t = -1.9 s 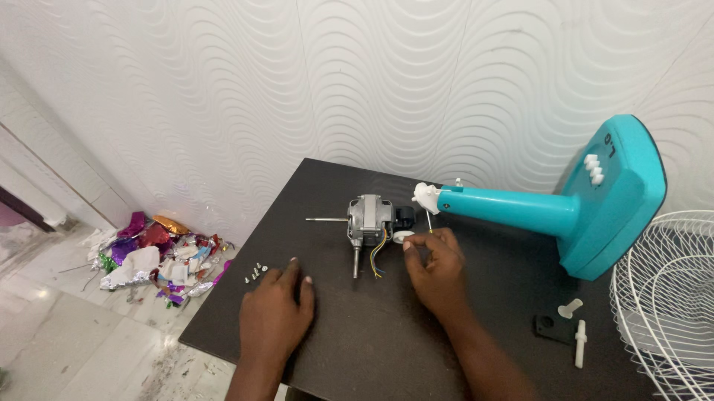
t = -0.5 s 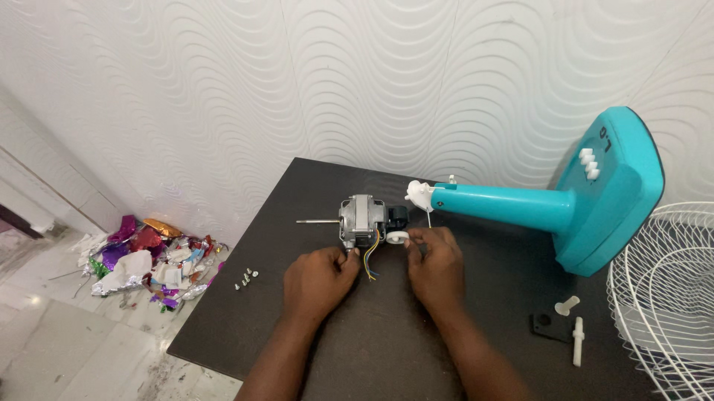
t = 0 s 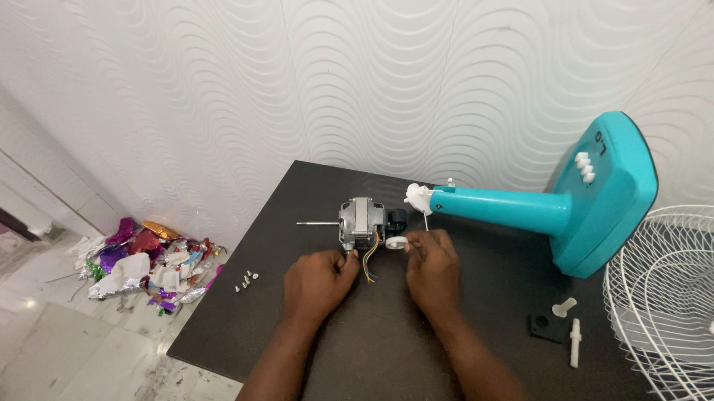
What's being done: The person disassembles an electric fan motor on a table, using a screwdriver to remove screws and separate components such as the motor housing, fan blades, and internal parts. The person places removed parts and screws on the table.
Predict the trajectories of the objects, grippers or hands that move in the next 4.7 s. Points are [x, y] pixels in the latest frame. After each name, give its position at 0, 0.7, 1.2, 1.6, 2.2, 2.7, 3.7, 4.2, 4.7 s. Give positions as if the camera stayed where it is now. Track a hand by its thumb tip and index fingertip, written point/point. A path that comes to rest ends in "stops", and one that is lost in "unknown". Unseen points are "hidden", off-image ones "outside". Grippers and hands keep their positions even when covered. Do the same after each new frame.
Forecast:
white round plastic gear: [396, 242] [402, 256] [398, 258] [394, 260] [392, 270] [387, 271] [393, 278] [403, 274] [413, 281]
yellow-handled screwdriver: [427, 233] [428, 237] [428, 237] [425, 240] [421, 253] [420, 257] [419, 256] [433, 251] [435, 258]
left hand: [356, 253]/[342, 275] [353, 254]/[338, 273] [360, 259]/[348, 252] [368, 267]/[357, 255] [392, 291]/[384, 253] [395, 291]/[374, 258] [398, 298]/[380, 271] [395, 297]/[378, 270] [393, 290]/[387, 265]
right hand: [410, 246]/[409, 239] [411, 253]/[409, 243] [407, 259]/[410, 249] [403, 263]/[408, 252] [403, 266]/[403, 260] [400, 266]/[402, 267] [399, 269]/[403, 268] [414, 266]/[420, 264] [421, 274]/[418, 266]

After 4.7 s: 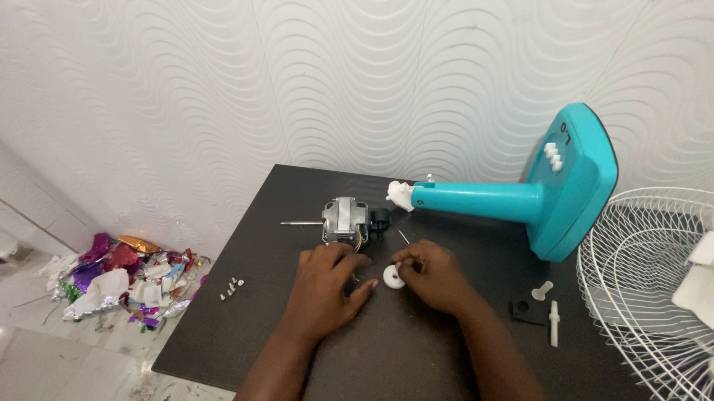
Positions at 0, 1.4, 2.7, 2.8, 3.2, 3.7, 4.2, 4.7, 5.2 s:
white round plastic gear: [394, 276] [407, 278] [469, 297] [472, 295] [483, 290] [498, 286] [512, 289] [520, 288] [524, 288]
yellow-handled screwdriver: [414, 253] [433, 268] [499, 339] [502, 339] [505, 338] [512, 338] [536, 344] stops
left hand: [373, 286]/[366, 263] [402, 294]/[390, 283] [459, 308]/[448, 288] [465, 307]/[453, 286] [475, 301]/[463, 281] [488, 294]/[478, 280] [496, 296]/[493, 288] [490, 301]/[504, 288] [490, 300]/[503, 286]
right hand: [401, 269]/[398, 261] [413, 298]/[414, 279] [465, 343]/[484, 316] [471, 339]/[486, 319] [479, 332]/[485, 328] [487, 325]/[488, 319] [513, 334]/[517, 328] stops

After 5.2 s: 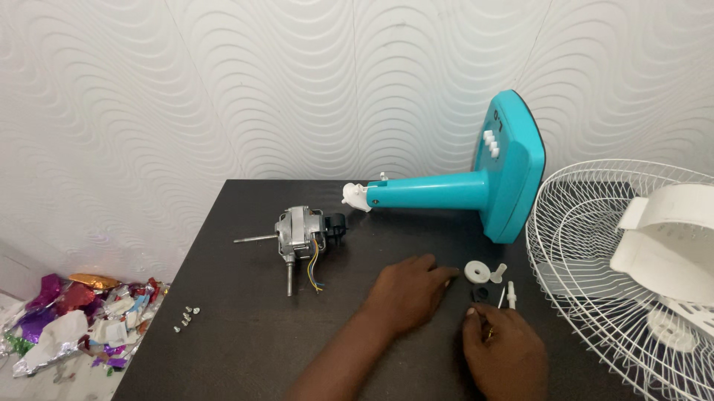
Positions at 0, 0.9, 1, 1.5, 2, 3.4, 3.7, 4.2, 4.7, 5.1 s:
grey metal fan motor with black gearbox: [300, 232] [300, 232] [300, 232] [302, 228] [304, 227] [300, 217] stops
yellow-handled screwdriver: [493, 324] [496, 324] [490, 323] [462, 306] [428, 280] [351, 251] [341, 251] [343, 247] stops
left hand: [444, 287]/[454, 272] [445, 294]/[446, 284] [439, 292]/[440, 279] [338, 235]/[340, 222] [296, 214]/[292, 203] [310, 235]/[277, 194] [307, 234]/[279, 197] [305, 233]/[278, 203] stops
right hand: [471, 315]/[478, 311] [472, 318]/[478, 312] [464, 317]/[472, 316] [444, 325]/[451, 319] [416, 307]/[421, 295] [343, 255]/[355, 243] [341, 258]/[341, 242] [342, 251]/[345, 238] [341, 251]/[347, 243] [338, 253]/[350, 254]

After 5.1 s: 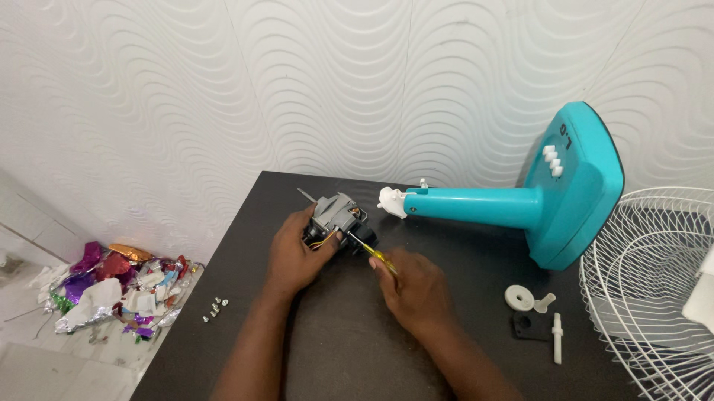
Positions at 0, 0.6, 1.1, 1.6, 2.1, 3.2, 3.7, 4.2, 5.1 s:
left hand: [338, 236]/[316, 205] [337, 237]/[314, 205] [338, 239]/[313, 207] [342, 237]/[314, 206] [342, 235]/[313, 199] [341, 232]/[330, 210] stops
right hand: [373, 262]/[384, 264] [372, 271]/[383, 254] [375, 266]/[380, 252] [377, 261]/[382, 246] [381, 256]/[386, 237] [380, 263]/[378, 241] stops

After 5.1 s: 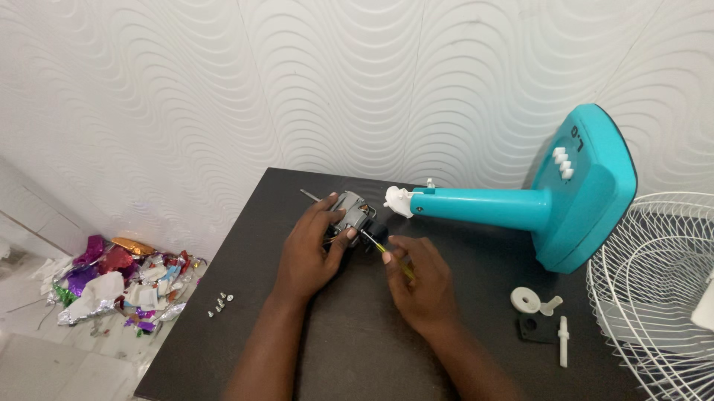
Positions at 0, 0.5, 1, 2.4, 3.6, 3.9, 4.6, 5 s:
left hand: [353, 230]/[341, 212] [360, 236]/[345, 201] [358, 237]/[346, 203] [352, 237]/[342, 205] [355, 243]/[352, 231] [354, 241]/[350, 225] [354, 241]/[353, 225] [354, 241]/[346, 219]
right hand: [388, 256]/[392, 240] [387, 256]/[393, 237] [388, 260]/[396, 235] [381, 265]/[386, 240] [383, 265]/[388, 242] [385, 258]/[395, 247] [384, 262]/[388, 254] [389, 266]/[391, 251]

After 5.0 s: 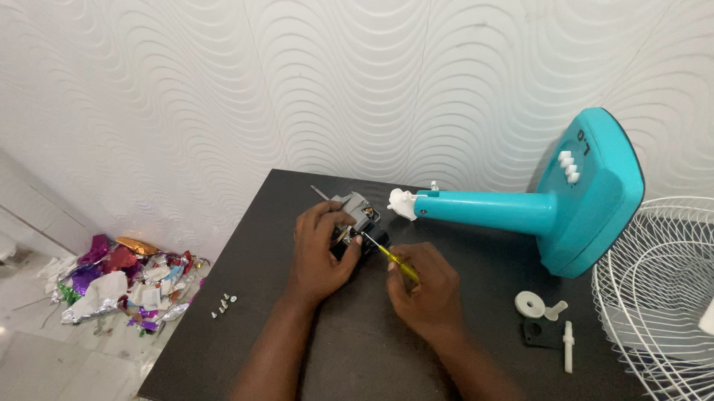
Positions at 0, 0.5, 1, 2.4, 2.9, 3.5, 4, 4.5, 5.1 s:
left hand: [357, 240]/[350, 219] [357, 240]/[348, 218] [358, 241]/[349, 220] [377, 258]/[376, 246] [372, 252]/[362, 230] [372, 252]/[347, 204] [374, 255]/[350, 205] [357, 252]/[354, 209] [359, 241]/[361, 229]

